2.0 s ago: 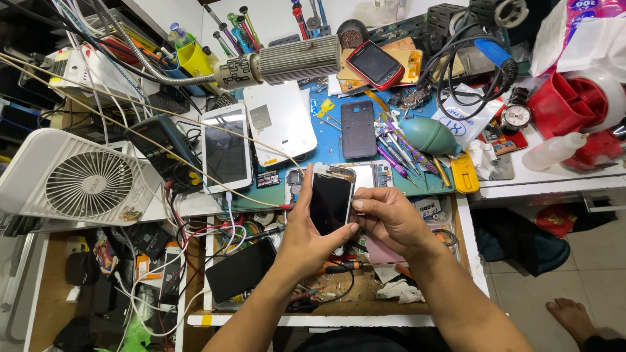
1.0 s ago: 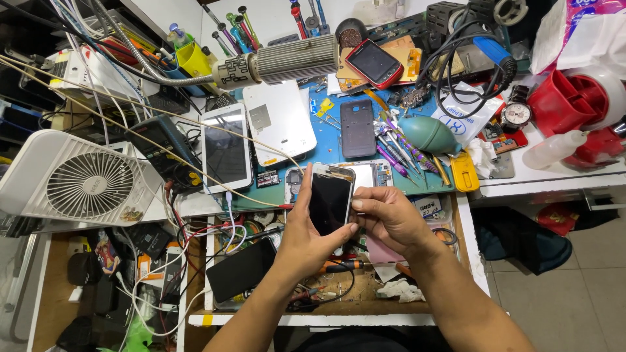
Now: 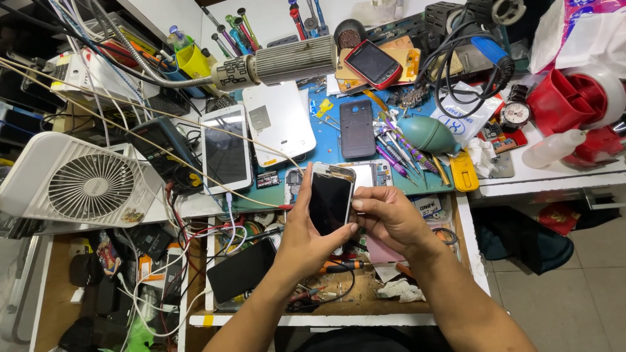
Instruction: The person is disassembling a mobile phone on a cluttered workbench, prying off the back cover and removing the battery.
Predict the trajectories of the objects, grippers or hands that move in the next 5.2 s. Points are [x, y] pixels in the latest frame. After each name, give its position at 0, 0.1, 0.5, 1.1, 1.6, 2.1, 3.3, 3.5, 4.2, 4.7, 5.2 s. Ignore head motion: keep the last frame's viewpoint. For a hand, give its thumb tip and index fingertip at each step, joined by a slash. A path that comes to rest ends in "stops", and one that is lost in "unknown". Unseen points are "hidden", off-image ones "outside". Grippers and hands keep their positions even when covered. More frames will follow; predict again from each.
white Samsung smartphone: [331, 201] [329, 200] [333, 188] [332, 189] [301, 187] [296, 191] [285, 193] [283, 193] [288, 193] [302, 198] [301, 203]
black phone back cover: [358, 129] [358, 129] [358, 129] [358, 129] [358, 129] [358, 129] [292, 187] [288, 190] [290, 193] [304, 198] [303, 202]
left hand: [354, 227]/[309, 161] [353, 224]/[308, 161] [333, 203]/[302, 158] [311, 195]/[300, 164] [301, 202]/[274, 166] [270, 184]/[271, 172] [249, 174]/[297, 150] [246, 177]/[294, 152] [289, 186]/[295, 150] [302, 196]/[309, 151] [280, 166]/[303, 153]
right hand: [352, 203]/[349, 202] [353, 201]/[349, 201] [349, 195]/[345, 184] [352, 187]/[346, 181] [350, 173]/[344, 166] [363, 154]/[360, 156] [320, 216]/[305, 208] [310, 226]/[293, 215] [310, 228]/[300, 209] [330, 204]/[319, 213] [324, 210]/[317, 220]

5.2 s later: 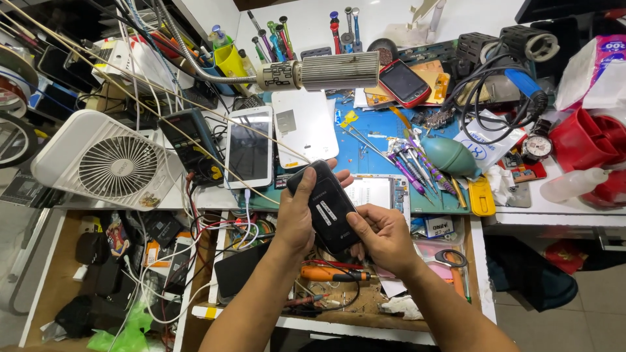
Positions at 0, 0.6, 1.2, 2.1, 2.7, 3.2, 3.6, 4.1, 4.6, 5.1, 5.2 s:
white Samsung smartphone: [327, 207] [328, 210] [352, 207] [366, 199] [363, 208] [352, 189] [355, 185] [355, 183] [361, 181] [406, 158] [414, 154]
black phone back cover: [327, 207] [328, 210] [352, 207] [366, 199] hidden hidden hidden hidden hidden hidden hidden
left hand: [312, 169]/[333, 159] [331, 163]/[349, 164] [345, 175]/[359, 200] [347, 203]/[341, 235] [358, 200]/[343, 183] [333, 182]/[319, 172] [331, 181]/[323, 166] [327, 181]/[322, 162] [339, 187]/[332, 163] [352, 261]/[345, 259] [359, 284]/[346, 284]
right hand: [349, 217]/[340, 226] [342, 225]/[337, 238] [362, 200]/[354, 224] [378, 195]/[367, 212] [366, 202]/[355, 230] [382, 197]/[355, 194] [369, 220]/[359, 189] [361, 232]/[360, 193] [370, 217]/[365, 185] [432, 172]/[393, 160] [439, 169]/[400, 156]

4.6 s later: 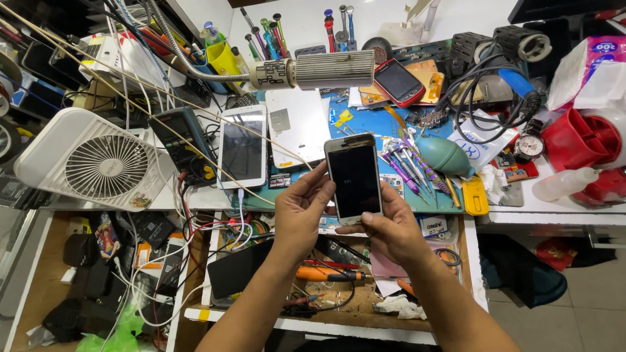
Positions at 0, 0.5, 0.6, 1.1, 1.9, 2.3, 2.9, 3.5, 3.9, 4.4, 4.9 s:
white Samsung smartphone: [355, 180] [400, 156] [408, 153] [408, 151] [409, 152] [411, 153] [405, 155] [417, 152] [420, 153] [416, 156] [414, 155]
left hand: [332, 186]/[326, 162] [346, 260]/[339, 258] [353, 283]/[340, 283] outside/[379, 328] [363, 294]/[361, 294] [373, 296]/[367, 290] [372, 293]/[360, 295] [378, 296]/[369, 293] stops
right hand: [364, 216]/[359, 184] [426, 170]/[386, 158] [432, 167]/[394, 154] [435, 166]/[399, 153] [439, 166]/[399, 155] [438, 166]/[399, 155] [432, 167]/[396, 156] [445, 166]/[400, 154] [450, 168]/[405, 151] [398, 184]/[452, 161] [396, 177]/[452, 164]

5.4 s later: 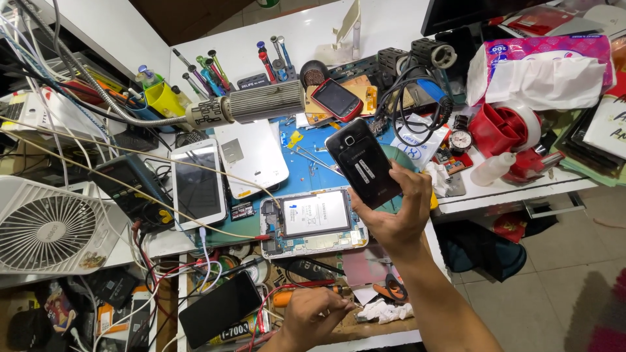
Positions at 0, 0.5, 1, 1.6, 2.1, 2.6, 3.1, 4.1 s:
left hand: [355, 308]/[345, 306] [356, 307]/[346, 307] [342, 295]/[350, 297] [359, 307]/[342, 310] [354, 306]/[361, 301] [351, 325]/[349, 325] [350, 315]/[356, 317] [351, 310]/[358, 312]
right hand: [351, 187]/[393, 174] [404, 170]/[363, 161] [396, 170]/[357, 163] [397, 170]/[359, 163] [399, 169]/[362, 159] stops

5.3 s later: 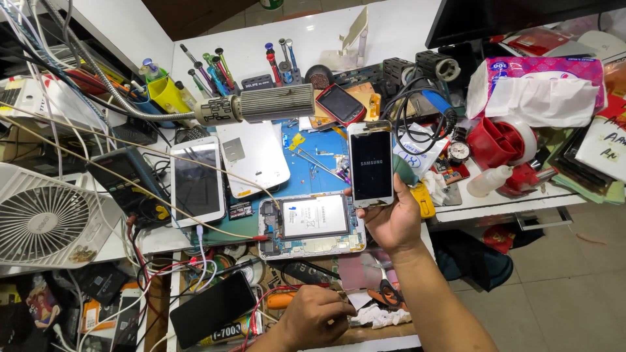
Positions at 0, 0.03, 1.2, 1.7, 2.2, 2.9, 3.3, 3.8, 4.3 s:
right hand: [397, 174]/[364, 164] [397, 174]/[364, 164] [387, 176]/[374, 163] [392, 173]/[368, 158] [388, 177]/[374, 158] stops

